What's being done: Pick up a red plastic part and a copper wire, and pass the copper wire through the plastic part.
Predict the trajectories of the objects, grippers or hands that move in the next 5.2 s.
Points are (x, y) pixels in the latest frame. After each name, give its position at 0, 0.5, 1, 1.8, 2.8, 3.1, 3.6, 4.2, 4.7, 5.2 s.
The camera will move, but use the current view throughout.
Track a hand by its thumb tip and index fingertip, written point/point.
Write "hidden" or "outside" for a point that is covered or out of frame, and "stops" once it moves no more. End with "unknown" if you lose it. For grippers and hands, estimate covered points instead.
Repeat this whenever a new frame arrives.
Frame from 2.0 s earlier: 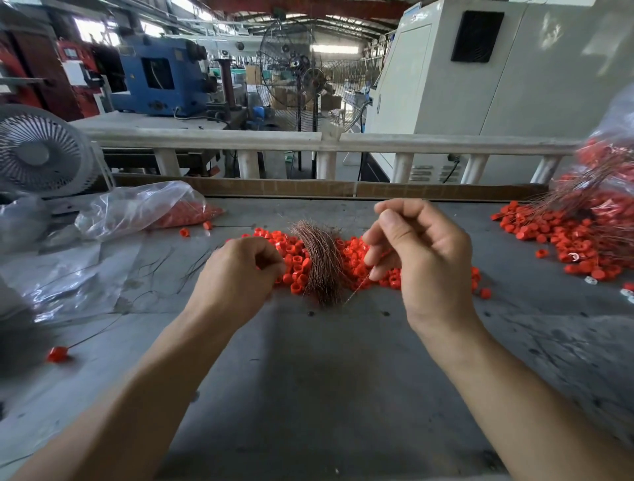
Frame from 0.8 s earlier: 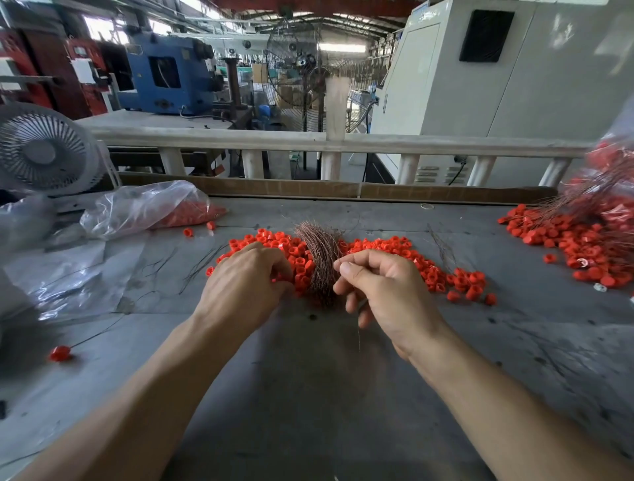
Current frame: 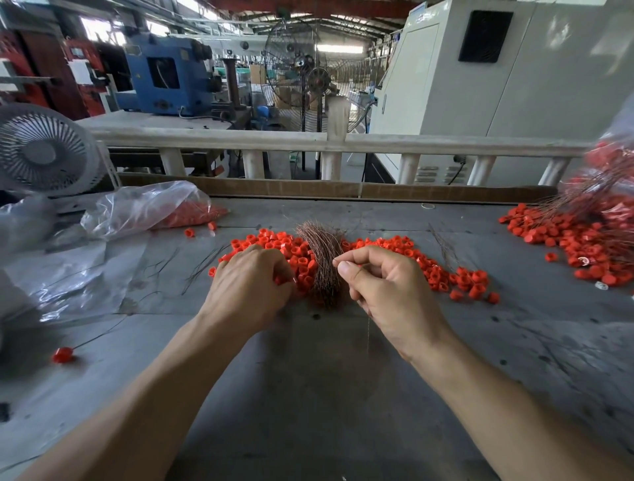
thin copper wire: (369, 325) (347, 266) (345, 256) (343, 254) (341, 257) (342, 259) (341, 257) (338, 245) (336, 250) hidden
red plastic cap: hidden (326, 256) (325, 248) (332, 251) (333, 251) (336, 251) (333, 251) (325, 239) (324, 241) (323, 246)
left hand: (292, 282)/(290, 277) (334, 272)/(330, 251) (331, 264)/(335, 238) (332, 261)/(346, 237) (326, 261)/(332, 244) (323, 252)/(336, 241) (323, 259)/(336, 244) (318, 247)/(327, 237) (317, 246)/(324, 241) (318, 249)/(321, 244)
right hand: (341, 263)/(334, 267) (346, 253)/(337, 255) (351, 249)/(339, 249) (344, 250)/(342, 252) (339, 256)/(341, 261) (344, 254)/(344, 257) (345, 255)/(341, 258) (352, 260)/(337, 249) (346, 262)/(333, 253) (398, 271)/(412, 280)

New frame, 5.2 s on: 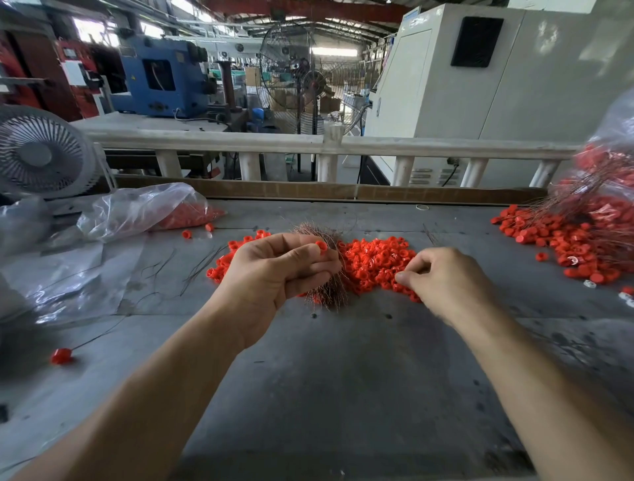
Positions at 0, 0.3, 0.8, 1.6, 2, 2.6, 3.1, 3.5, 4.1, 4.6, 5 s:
red plastic cap: (321, 247) (323, 247) (326, 249) (328, 249) (334, 252) (338, 255) (334, 254) (336, 254) (336, 256) (334, 249) (333, 263)
small red plastic insert: hidden hidden hidden (349, 254) (353, 244) (340, 252) (335, 252) (337, 253) (337, 255) (334, 249) (333, 263)
left hand: (316, 250)/(319, 245) (318, 251)/(322, 247) (322, 254)/(326, 249) (323, 253)/(327, 248) (329, 255)/(335, 249) (336, 261)/(339, 253) (328, 257)/(335, 255) (326, 257)/(334, 260) (329, 260)/(337, 259) (321, 256)/(324, 251) (310, 240)/(315, 250)
right hand: (394, 271)/(408, 281) (405, 268)/(409, 280) (393, 287)/(398, 289) (350, 254)/(350, 259) (354, 251)/(356, 249) (344, 260)/(344, 256) (335, 265)/(338, 250) (342, 258)/(344, 254) (339, 255)/(342, 257) (335, 257)/(335, 240) (337, 267)/(325, 256)

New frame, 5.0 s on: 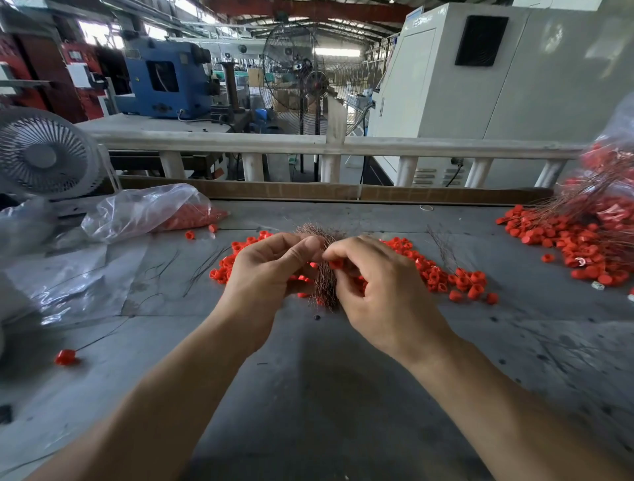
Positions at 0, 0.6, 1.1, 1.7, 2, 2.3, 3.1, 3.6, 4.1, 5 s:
thin copper wire: (317, 250) (300, 259) (296, 261) (426, 227) (443, 248) (442, 248) hidden hidden hidden hidden
red plastic cap: (336, 264) (330, 280) (325, 287) (434, 242) (461, 271) (460, 271) hidden hidden hidden hidden
small red plastic insert: (336, 264) (330, 280) (325, 287) (434, 242) (461, 271) (460, 271) hidden hidden hidden hidden
red plastic cap: hidden (270, 301) (270, 301) (270, 301) (270, 301) hidden hidden hidden (315, 272) (324, 263)
thin copper wire: hidden hidden hidden hidden hidden hidden hidden (326, 293) (347, 253) (345, 260)
left hand: (312, 241)/(317, 251) (281, 239)/(299, 243) (271, 239)/(285, 238) (275, 250)/(277, 264) (287, 280)/(257, 293) (281, 295)/(263, 294) (289, 271)/(291, 270) (292, 275)/(297, 267) (309, 282)/(320, 265) (320, 277)/(335, 256)
right hand: (339, 268)/(327, 257) (333, 282)/(321, 274) (325, 292)/(319, 286) (434, 243)/(428, 234) (471, 273)/(459, 261) (465, 284)/(458, 268) (341, 291)/(337, 279) (330, 294)/(328, 289) (374, 225)/(374, 227) (360, 261)/(352, 252)

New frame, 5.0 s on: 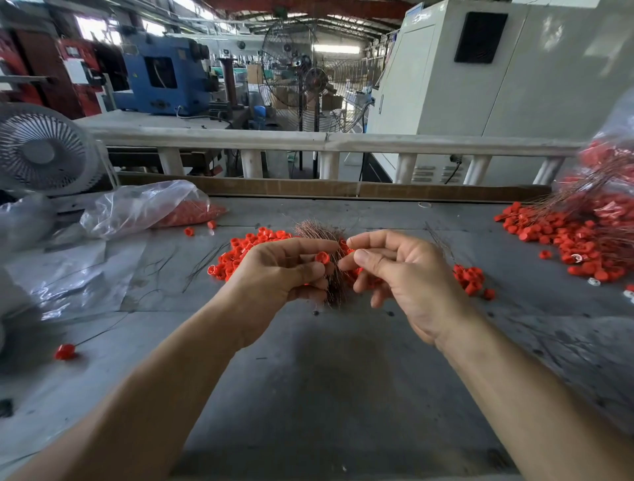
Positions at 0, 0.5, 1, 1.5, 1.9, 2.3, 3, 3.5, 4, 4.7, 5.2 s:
red plastic cap: (322, 258) (339, 283) (329, 260) (332, 251) (333, 256) (332, 256) (336, 252) (332, 250) (329, 244) (327, 249) (329, 250)
thin copper wire: (344, 256) (384, 239) (354, 250) (344, 254) (344, 255) (342, 255) (342, 256) (340, 255) (341, 249) hidden hidden
left hand: (318, 272)/(333, 252) (337, 291)/(343, 285) (321, 272)/(339, 252) (328, 266)/(341, 246) (329, 269)/(347, 246) (326, 268)/(347, 248) (323, 255)/(340, 244) (324, 259)/(339, 245) (322, 250)/(333, 242) (319, 253)/(328, 246) (323, 253)/(329, 247)
right hand: (359, 256)/(350, 247) (391, 226)/(387, 222) (375, 242)/(369, 238) (349, 258)/(347, 260) (349, 256)/(349, 260) (349, 257)/(347, 260) (342, 257)/(345, 262) (344, 254)/(342, 261) (348, 265)/(332, 258) (402, 277)/(408, 281) (395, 277)/(403, 277)

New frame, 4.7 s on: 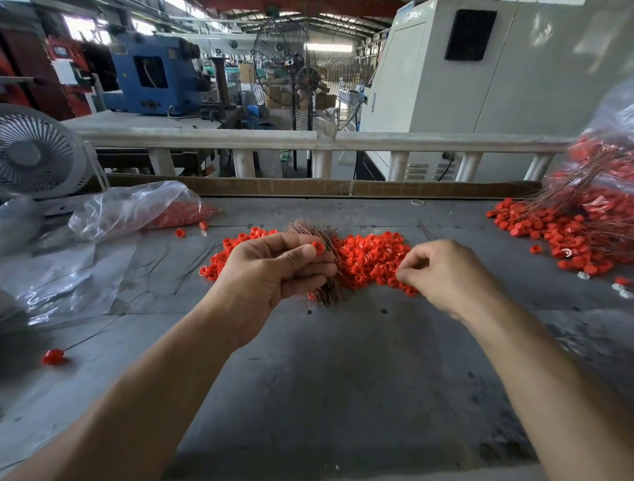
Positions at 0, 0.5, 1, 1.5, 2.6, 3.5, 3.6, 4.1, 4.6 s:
small red plastic insert: hidden hidden (348, 252) (338, 251) (332, 249) (328, 247) (328, 244) (329, 245) (330, 251)
left hand: (310, 253)/(319, 245) (314, 253)/(321, 246) (316, 255)/(324, 250) (314, 253)/(321, 246) (327, 258)/(333, 249) (324, 256)/(329, 248) (321, 252)/(327, 246) (321, 247)/(332, 255) (322, 254)/(334, 259)
right hand: (395, 274)/(400, 278) (388, 275)/(396, 275) (352, 248)/(346, 252) (345, 253)/(340, 252) (334, 253)/(337, 254) (334, 256)/(333, 250) (332, 256)/(330, 245) (328, 253)/(332, 244) (327, 257)/(333, 251)

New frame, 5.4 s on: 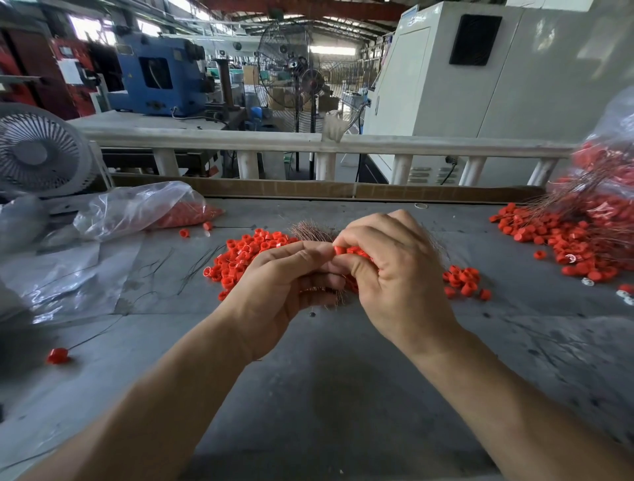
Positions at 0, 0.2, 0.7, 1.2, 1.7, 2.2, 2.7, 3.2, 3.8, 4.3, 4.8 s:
red plastic cap: (339, 250) (334, 247) (335, 252) (331, 268) (331, 274) (454, 257) (471, 266) hidden hidden hidden hidden
thin copper wire: hidden hidden (295, 228) (304, 247) (298, 250) (436, 242) (444, 247) hidden hidden hidden hidden
small red plastic insert: (339, 250) (334, 247) (335, 252) (331, 268) (331, 274) (454, 257) (471, 266) hidden hidden hidden hidden
thin copper wire: hidden hidden hidden hidden hidden hidden hidden hidden (317, 281) (329, 254) (345, 247)
left hand: (325, 253)/(338, 257) (322, 250)/(332, 250) (316, 246)/(322, 247) (298, 241)/(295, 240) (280, 235)/(283, 237) (278, 253)/(289, 250) (282, 258)/(292, 257) (284, 265)/(292, 265) (314, 296)/(309, 289) (317, 291)/(316, 291) (316, 259)/(319, 267)
right hand: (341, 249)/(345, 251) (334, 253)/(333, 242) (333, 257)/(327, 239) (329, 274)/(327, 268) (330, 280)/(329, 273) (457, 255)/(455, 257) (479, 273)/(471, 274) (403, 252)/(402, 251) (316, 283)/(319, 272) (350, 229)/(348, 231) (369, 243)/(357, 222)

